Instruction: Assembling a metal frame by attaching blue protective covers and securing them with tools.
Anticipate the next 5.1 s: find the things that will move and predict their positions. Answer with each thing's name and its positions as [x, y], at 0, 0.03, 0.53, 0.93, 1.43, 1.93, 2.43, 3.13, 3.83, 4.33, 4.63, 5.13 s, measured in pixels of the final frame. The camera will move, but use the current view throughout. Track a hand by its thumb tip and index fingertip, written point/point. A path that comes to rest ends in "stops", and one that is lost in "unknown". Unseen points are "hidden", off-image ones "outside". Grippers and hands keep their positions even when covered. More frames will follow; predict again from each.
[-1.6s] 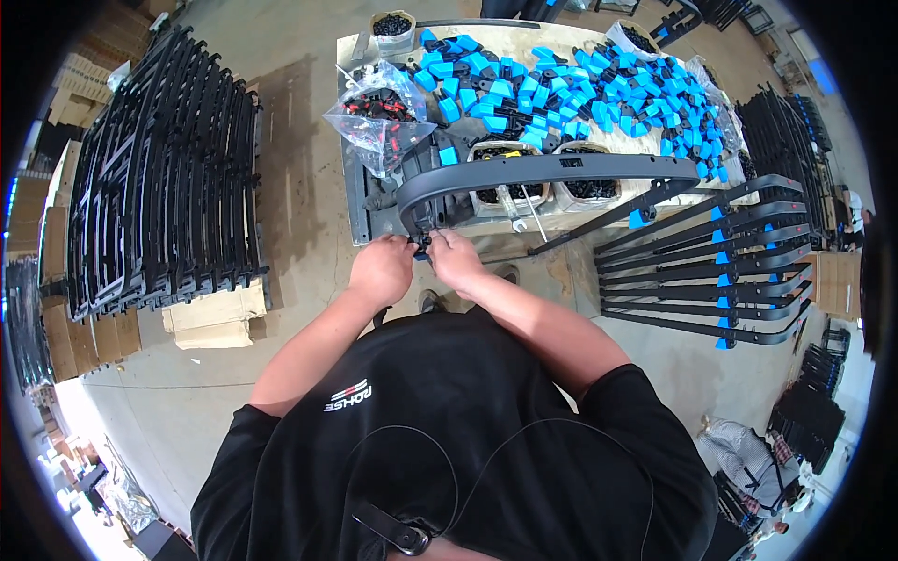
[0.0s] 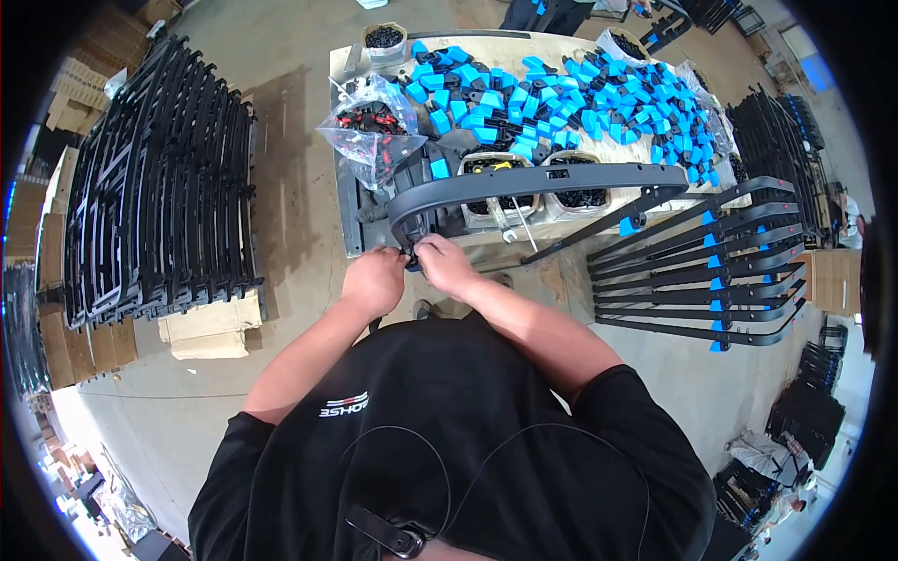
silver ratchet wrench: [500, 217] [500, 217] [500, 217] [499, 228] [498, 243] [497, 259] [532, 257] [503, 291] [432, 265] [430, 305] [434, 305] [425, 306]
yellow-black T-handle hex key: [515, 202] [515, 202] [515, 202] [515, 202] [489, 162] [467, 256] [397, 285] [369, 275] [375, 271] stops
left hand: [403, 261]/[397, 265] [402, 261]/[396, 265] [401, 258]/[396, 263] [401, 261]/[397, 266] [403, 257]/[396, 263] [425, 278]/[421, 273] [398, 281]/[387, 281] [378, 249]/[375, 256] [383, 250]/[376, 242] [386, 247]/[383, 248] stops
right hand: [418, 240]/[419, 256] [418, 241]/[419, 256] [420, 239]/[416, 249] [459, 204]/[466, 203] [486, 199]/[496, 179] [492, 272]/[494, 271] [523, 268]/[522, 259] [497, 302]/[503, 300] [428, 275]/[438, 260] [422, 279]/[427, 275] [419, 282]/[420, 282] [420, 272]/[423, 274]

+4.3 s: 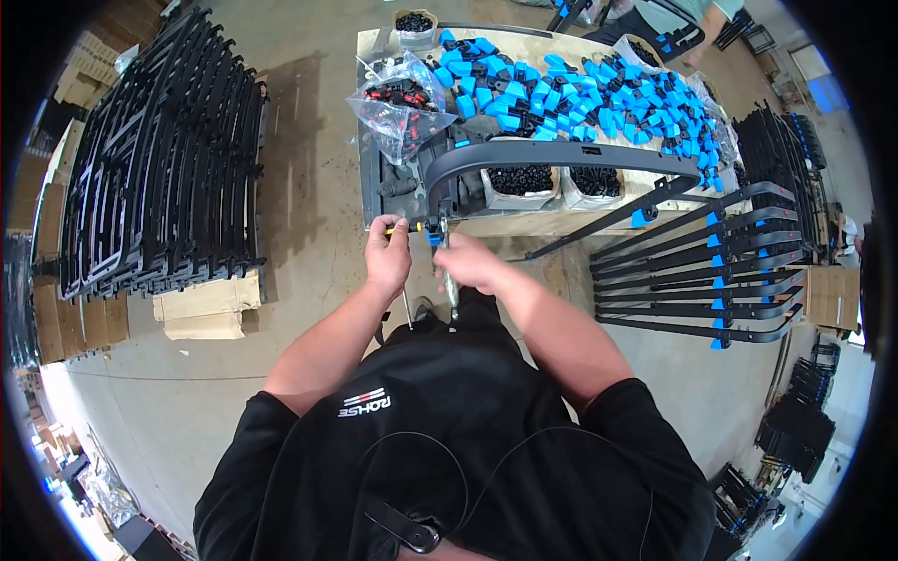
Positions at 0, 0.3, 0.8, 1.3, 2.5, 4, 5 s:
silver ratchet wrench: [450, 280] [454, 281] [446, 281] [455, 258] [452, 281] [449, 274] [449, 269]
left hand: [410, 219]/[408, 221] [414, 222]/[406, 224] [410, 223]/[401, 225] [415, 222]/[406, 225] [407, 224]/[399, 229] [410, 222]/[401, 227] [423, 251]/[418, 255]
right hand: [445, 254]/[448, 251] [441, 257]/[440, 258] [443, 246]/[444, 250] [447, 252]/[451, 252] [433, 266]/[435, 270] [433, 273]/[443, 274] [432, 287]/[453, 267]

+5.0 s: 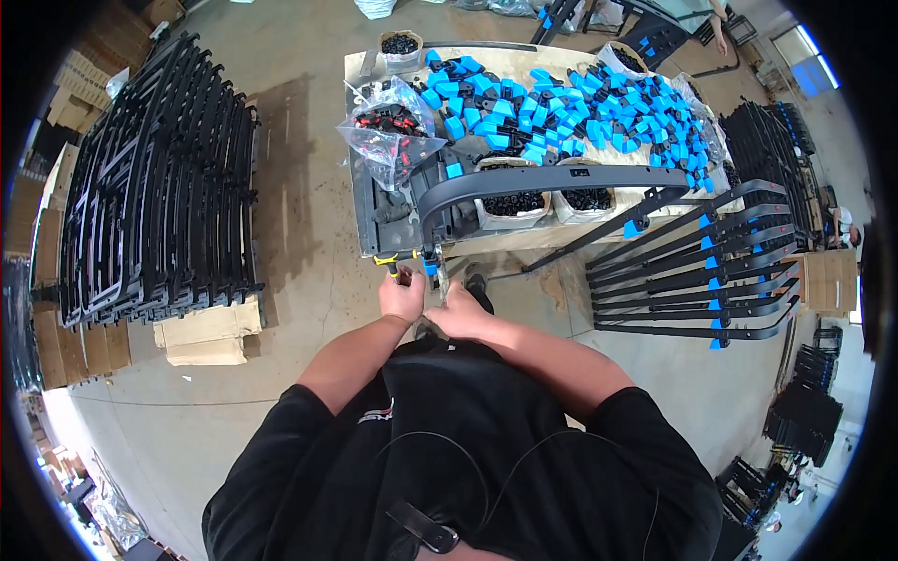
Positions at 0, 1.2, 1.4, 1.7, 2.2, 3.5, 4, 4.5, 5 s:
silver ratchet wrench: [445, 292] [444, 285] [464, 278] [503, 282] [532, 279] [613, 262] [628, 264] [630, 253] [619, 257]
yellow-black T-handle hex key: [391, 268] [390, 267] [390, 267] [387, 265] [500, 274] [640, 227] [636, 226] [634, 225] [628, 222]
left hand: [418, 275]/[414, 279] [417, 279]/[413, 284] [411, 269]/[409, 274] [400, 260]/[399, 268] [497, 284]/[497, 274] [629, 244]/[616, 230] [639, 247]/[630, 240] [640, 237]/[634, 241] [628, 254]/[615, 255]
right hand: [429, 311]/[449, 290] [435, 299]/[441, 295] [452, 285]/[451, 286] [494, 286]/[492, 282] [526, 280]/[522, 254] [647, 216]/[638, 220] [644, 213]/[630, 226] [638, 210]/[628, 223] [636, 213]/[622, 225]

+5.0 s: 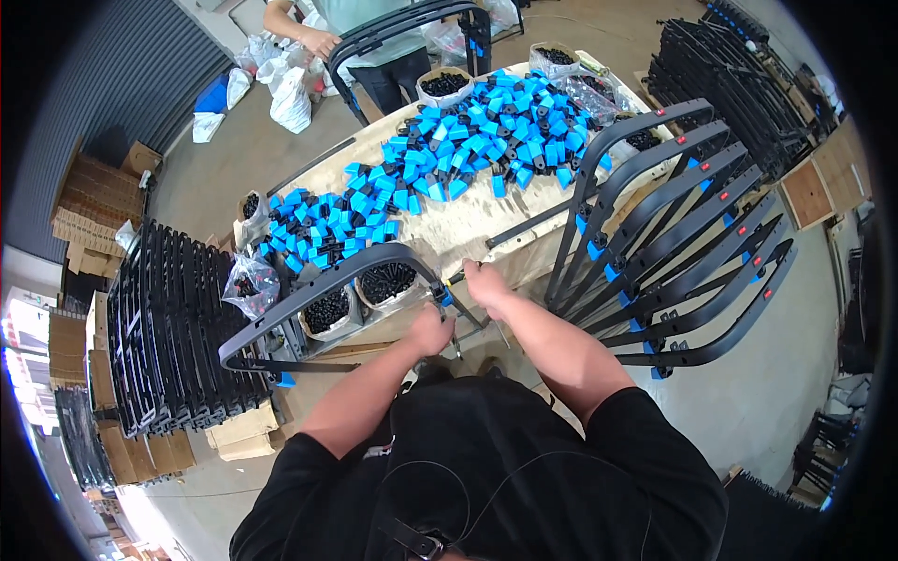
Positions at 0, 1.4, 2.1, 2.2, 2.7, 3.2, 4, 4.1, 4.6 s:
silver ratchet wrench: [448, 325] [450, 332] [455, 332] [457, 333] [460, 326] [456, 332] [322, 328] [322, 333] [328, 339]
yellow-black T-handle hex key: [469, 275] [474, 274] [479, 272] [478, 273] [485, 279] [482, 278] [468, 347] [427, 347] [342, 315]
left hand: [453, 320]/[447, 323] [459, 320]/[456, 327] [459, 317]/[457, 327] [458, 320]/[453, 327] [459, 319]/[451, 321] [459, 320]/[451, 318] [332, 342]/[315, 328] [335, 354]/[322, 341] [314, 394]/[312, 389]
right hand: [466, 265]/[470, 278] [457, 274]/[471, 282] [460, 276]/[469, 275] [459, 277]/[468, 277] [473, 305]/[480, 304] [484, 308]/[491, 304] [460, 340]/[466, 328] [422, 351]/[422, 340] [386, 334]/[394, 321]

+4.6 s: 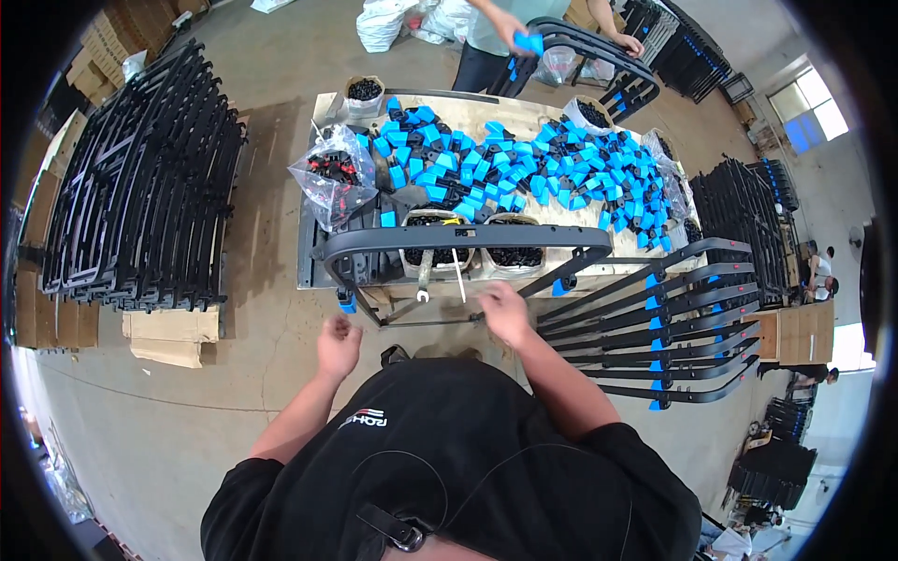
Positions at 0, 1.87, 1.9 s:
black U-shaped metal frame: [470, 236] [467, 256] [467, 254]
left hand: [360, 329]/[353, 321] [362, 296]/[349, 283] [362, 300]/[350, 284]
right hand: [482, 296]/[488, 287] [551, 302]/[565, 296] [550, 302]/[565, 295]

